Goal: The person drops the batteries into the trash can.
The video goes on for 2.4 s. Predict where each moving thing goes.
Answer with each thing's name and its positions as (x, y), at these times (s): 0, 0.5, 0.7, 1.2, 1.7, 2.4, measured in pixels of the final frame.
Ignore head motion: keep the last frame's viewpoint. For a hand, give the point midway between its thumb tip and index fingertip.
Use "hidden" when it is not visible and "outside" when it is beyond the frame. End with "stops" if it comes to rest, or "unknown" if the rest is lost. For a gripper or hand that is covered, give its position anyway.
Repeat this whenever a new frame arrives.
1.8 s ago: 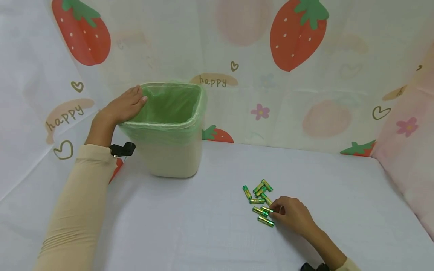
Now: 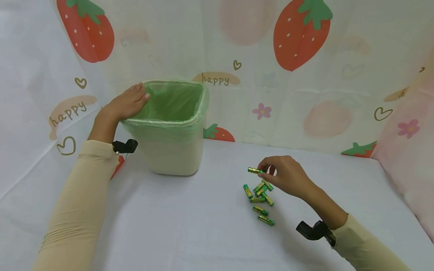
green and gold battery: (256, 171) (248, 161) (245, 157) (231, 143) (219, 130) (200, 113)
right hand: (253, 172) (246, 163) (243, 158) (231, 145) (219, 132) (202, 115)

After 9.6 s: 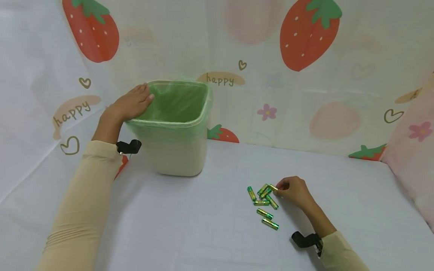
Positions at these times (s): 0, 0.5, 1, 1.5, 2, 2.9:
green and gold battery: (275, 189) (275, 185) (271, 178) (265, 174) (256, 168) (235, 143)
right hand: (269, 187) (270, 183) (265, 177) (259, 174) (251, 168) (234, 145)

